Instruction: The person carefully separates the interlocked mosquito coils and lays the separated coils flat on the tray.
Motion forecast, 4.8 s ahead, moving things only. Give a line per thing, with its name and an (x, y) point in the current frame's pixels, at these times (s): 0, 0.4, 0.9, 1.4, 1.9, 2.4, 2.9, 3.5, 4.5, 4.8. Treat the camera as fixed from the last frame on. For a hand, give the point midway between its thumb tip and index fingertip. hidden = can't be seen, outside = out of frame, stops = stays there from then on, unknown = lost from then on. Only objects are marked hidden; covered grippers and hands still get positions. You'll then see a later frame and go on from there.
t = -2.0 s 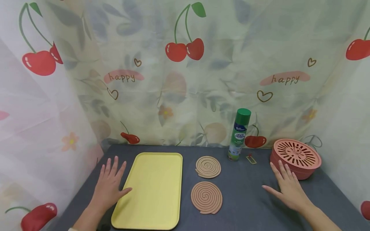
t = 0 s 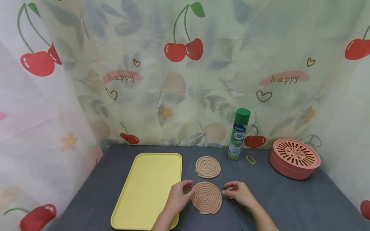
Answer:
brown spiral mosquito coil: (206, 197) (206, 197) (206, 197) (206, 197) (206, 197) (206, 196) (206, 194) (205, 190) (203, 192) (201, 186)
brown spiral mosquito coil: (206, 197) (206, 197) (206, 197) (206, 197) (206, 197) (206, 196) (206, 194) (205, 190) (203, 192) (201, 186)
left hand: (195, 184) (201, 191) (207, 205) (208, 205) (208, 204) (208, 205) (208, 203) (204, 192) (201, 178) (196, 174)
right hand: (221, 187) (219, 189) (219, 190) (220, 190) (220, 190) (219, 189) (217, 185) (216, 186) (210, 194) (206, 191)

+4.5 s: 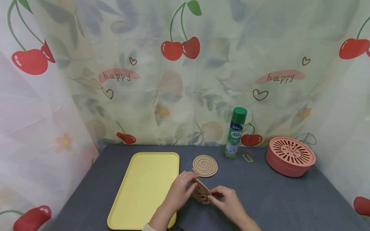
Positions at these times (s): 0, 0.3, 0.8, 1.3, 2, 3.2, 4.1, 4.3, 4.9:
brown spiral mosquito coil: (201, 191) (198, 185) (197, 180) (196, 180) (197, 181) (199, 182) (198, 181) (198, 181) (198, 185)
brown spiral mosquito coil: (201, 191) (198, 185) (198, 180) (197, 180) (199, 181) (200, 182) (200, 181) (200, 181) (199, 185)
left hand: (198, 177) (193, 173) (198, 180) (197, 179) (197, 182) (198, 185) stops
right hand: (207, 192) (204, 190) (199, 188) (197, 187) (197, 189) (199, 188) (198, 188) (197, 188) (204, 170)

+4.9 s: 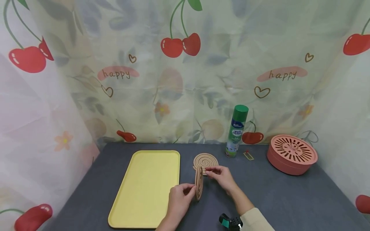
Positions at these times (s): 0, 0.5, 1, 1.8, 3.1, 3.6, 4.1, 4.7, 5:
brown spiral mosquito coil: (198, 184) (197, 184) (197, 184) (199, 182) (184, 172) (169, 165) (157, 161) (148, 160) (147, 160)
brown spiral mosquito coil: (200, 184) (199, 184) (199, 185) (203, 184) (211, 188) (214, 189) stops
left hand: (196, 184) (195, 184) (191, 181) (188, 178) (172, 169) (159, 164) (148, 162) (140, 160) (138, 161)
right hand: (205, 168) (201, 170) (203, 170) (211, 172) (222, 177) (226, 179) (226, 181) stops

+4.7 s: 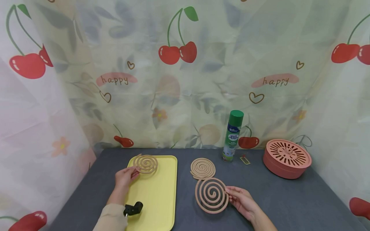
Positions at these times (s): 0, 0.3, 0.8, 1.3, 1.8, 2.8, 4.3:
brown spiral mosquito coil: (212, 195) (212, 195) (211, 196) (212, 196) (212, 197) (208, 194) (175, 172)
right hand: (224, 185) (224, 186) (224, 187) (224, 187) (223, 187) (219, 183) (187, 167)

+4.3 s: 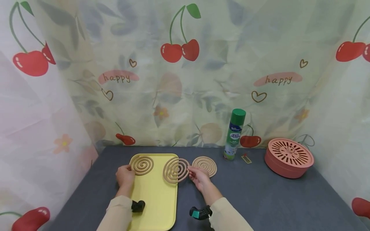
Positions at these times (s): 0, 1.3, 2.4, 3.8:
brown spiral mosquito coil: (176, 170) (169, 167) stops
left hand: (135, 168) (136, 168) (132, 165) (157, 158)
right hand: (188, 165) (181, 165) (178, 165) (194, 160)

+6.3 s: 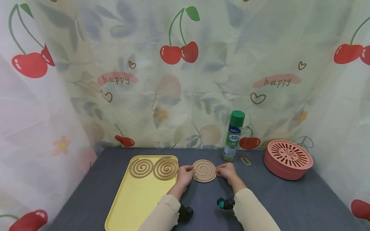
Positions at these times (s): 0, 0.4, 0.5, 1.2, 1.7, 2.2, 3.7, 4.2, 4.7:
interlocked pair of mosquito coils: (204, 171) (204, 174) (204, 175) (205, 180) (204, 179) (203, 177) (199, 181) (200, 188) (203, 197)
left hand: (194, 166) (195, 170) (196, 172) (201, 188) (205, 191) (205, 187) (192, 171) (195, 180) (199, 182)
right hand: (215, 168) (216, 171) (216, 172) (217, 177) (216, 178) (214, 178) (206, 179) (206, 184) (204, 189)

